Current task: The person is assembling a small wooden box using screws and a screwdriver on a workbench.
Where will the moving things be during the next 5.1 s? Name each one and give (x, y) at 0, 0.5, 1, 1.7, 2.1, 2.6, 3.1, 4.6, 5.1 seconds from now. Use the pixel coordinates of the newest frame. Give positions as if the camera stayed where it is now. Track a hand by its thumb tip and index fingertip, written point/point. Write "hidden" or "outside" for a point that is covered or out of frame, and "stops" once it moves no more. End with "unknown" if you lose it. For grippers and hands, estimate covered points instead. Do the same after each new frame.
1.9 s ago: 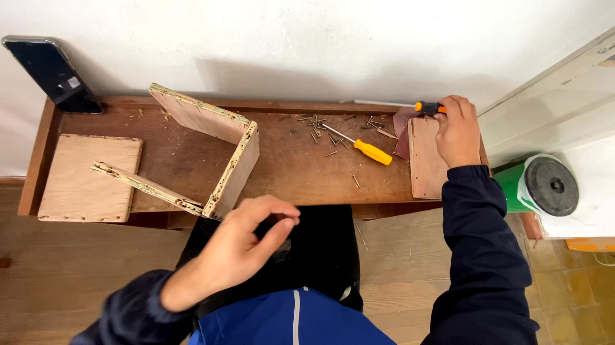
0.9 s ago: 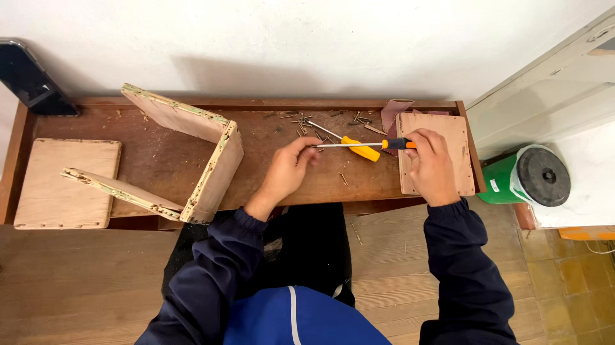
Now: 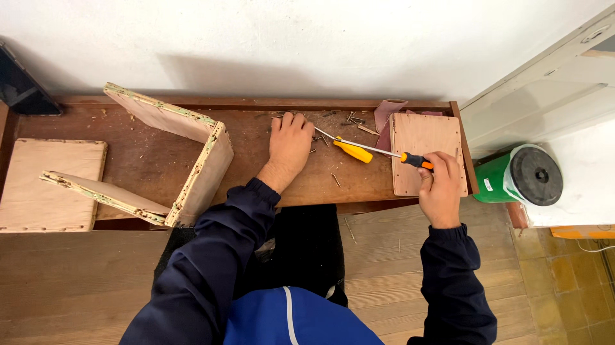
black and orange screwdriver: (399, 156) (377, 163) (365, 168) (353, 189) (337, 208) (332, 205) (332, 201) (309, 189) (309, 190)
three-sided plywood box assembly: (178, 159) (178, 159) (178, 159) (178, 159) (178, 159) (178, 159) (178, 159) (175, 171) (175, 170)
small dark screw: hidden (296, 150) (285, 162) (278, 176) (275, 172) (272, 167) (268, 156) (234, 156) (234, 155)
left hand: (310, 138)/(307, 136) (289, 155)/(294, 150) (282, 165)/(287, 160) (274, 178)/(280, 175) (266, 182)/(273, 179) (222, 205)/(232, 189) (233, 151)/(212, 115) (193, 134)/(201, 132) (190, 132)/(199, 135)
right hand: (420, 165)/(425, 155) (400, 173)/(404, 161) (391, 177)/(396, 165) (367, 203)/(373, 183) (352, 220)/(352, 211) (347, 216)/(344, 209) (346, 212)/(345, 206) (325, 199)/(324, 191) (324, 200)/(324, 192)

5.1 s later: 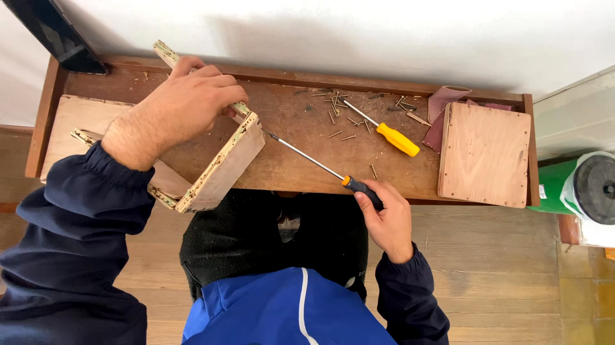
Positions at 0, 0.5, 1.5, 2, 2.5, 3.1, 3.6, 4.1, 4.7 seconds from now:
black and orange screwdriver: (343, 179) (343, 182) (349, 199) (348, 204) (348, 200) (346, 196) (349, 191) stops
small dark screw: (268, 133) (270, 133) (271, 167) (266, 173) (270, 161) (272, 149) (274, 146) (273, 143) (272, 140)
left hand: (226, 104)/(235, 108) (242, 115)/(258, 124) (243, 128)/(247, 138) (245, 131)/(246, 139) (242, 130)/(243, 140) (236, 122)/(238, 136) (240, 125)/(243, 132) stops
right hand: (358, 193)/(359, 183) (359, 197)/(360, 187) (365, 205)/(368, 197) (365, 211)/(369, 200) (373, 221)/(386, 210) (385, 227)/(394, 211) (388, 223)/(396, 207) (395, 215)/(403, 207) (405, 205)/(389, 205)

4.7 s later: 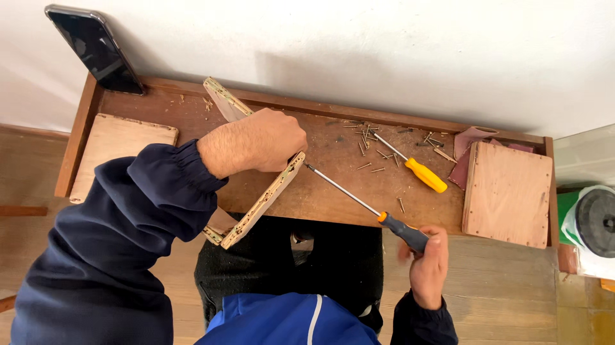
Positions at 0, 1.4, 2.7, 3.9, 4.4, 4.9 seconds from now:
right hand: (438, 238)/(418, 235) (428, 246)/(417, 232) (425, 242)/(421, 235) (426, 242)/(428, 231) (420, 244)/(428, 236) (424, 253)/(424, 238)

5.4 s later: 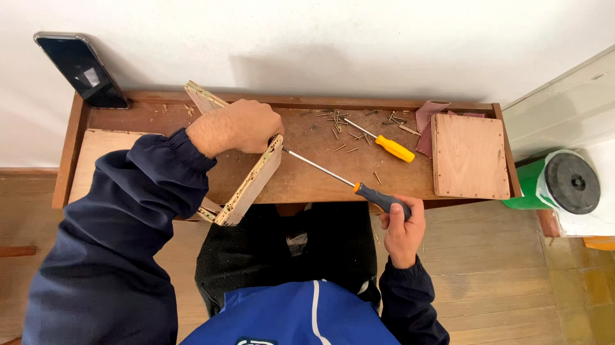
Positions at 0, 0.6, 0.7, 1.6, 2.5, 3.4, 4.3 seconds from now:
right hand: (397, 203)/(395, 198) (383, 210)/(403, 197) (384, 212)/(400, 198) (388, 214)/(397, 201) (385, 210)/(398, 196) (400, 200)/(386, 215) (396, 199)/(385, 215)

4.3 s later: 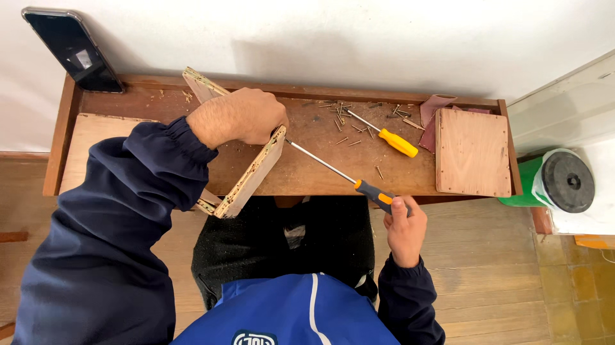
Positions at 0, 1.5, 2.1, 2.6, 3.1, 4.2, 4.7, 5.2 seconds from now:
black and orange screwdriver: (355, 182) (352, 74) (266, 85) (223, 101) (223, 96) (218, 95) (357, 142) (417, 213)
three-sided plywood box assembly: (231, 148) (252, 155) (258, 152) (244, 131) (243, 127) (242, 126) (240, 129) (245, 128)
left hand: (267, 131)/(267, 133) (277, 233)/(290, 212) (243, 236)/(238, 222) (262, 201)/(245, 176) (267, 190)/(251, 168) (268, 188)/(253, 169) (256, 197)/(257, 165) (356, 193)/(353, 190)
right hand: (398, 195)/(386, 210) (352, 152)/(373, 123) (294, 161)/(309, 129) (266, 158)/(265, 131) (267, 153)/(263, 125) (264, 150)/(259, 122) (386, 199)/(392, 176) (461, 245)/(438, 233)

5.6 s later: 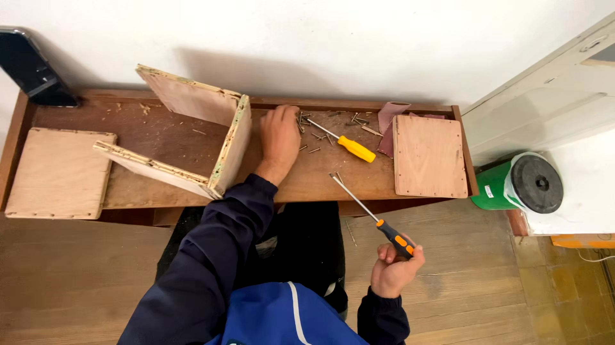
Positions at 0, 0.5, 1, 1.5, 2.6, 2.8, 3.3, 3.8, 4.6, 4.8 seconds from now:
black and orange screwdriver: (378, 220) (374, 210) (379, 209) (362, 214) (325, 229) (320, 227) (313, 225) (316, 225) (319, 221) (318, 217)
small dark screw: hidden hidden (311, 159) (298, 170) (239, 196) (236, 193) (228, 191) (235, 189) (240, 184) (241, 184)
left hand: (290, 122)/(296, 109) (287, 116)/(288, 116) (311, 159)/(317, 158) (293, 167)/(298, 167) (236, 198)/(250, 193) (234, 195)/(247, 190) (223, 198)/(243, 198) (194, 186)/(179, 168) stops
right hand: (419, 249)/(398, 239) (415, 236)/(394, 228) (423, 239)/(401, 228) (409, 241)/(390, 230) (366, 250)/(355, 238) (362, 248)/(349, 236) (355, 245)/(341, 232) (363, 241)/(344, 236) (370, 239)/(364, 231) (372, 231)/(352, 226)

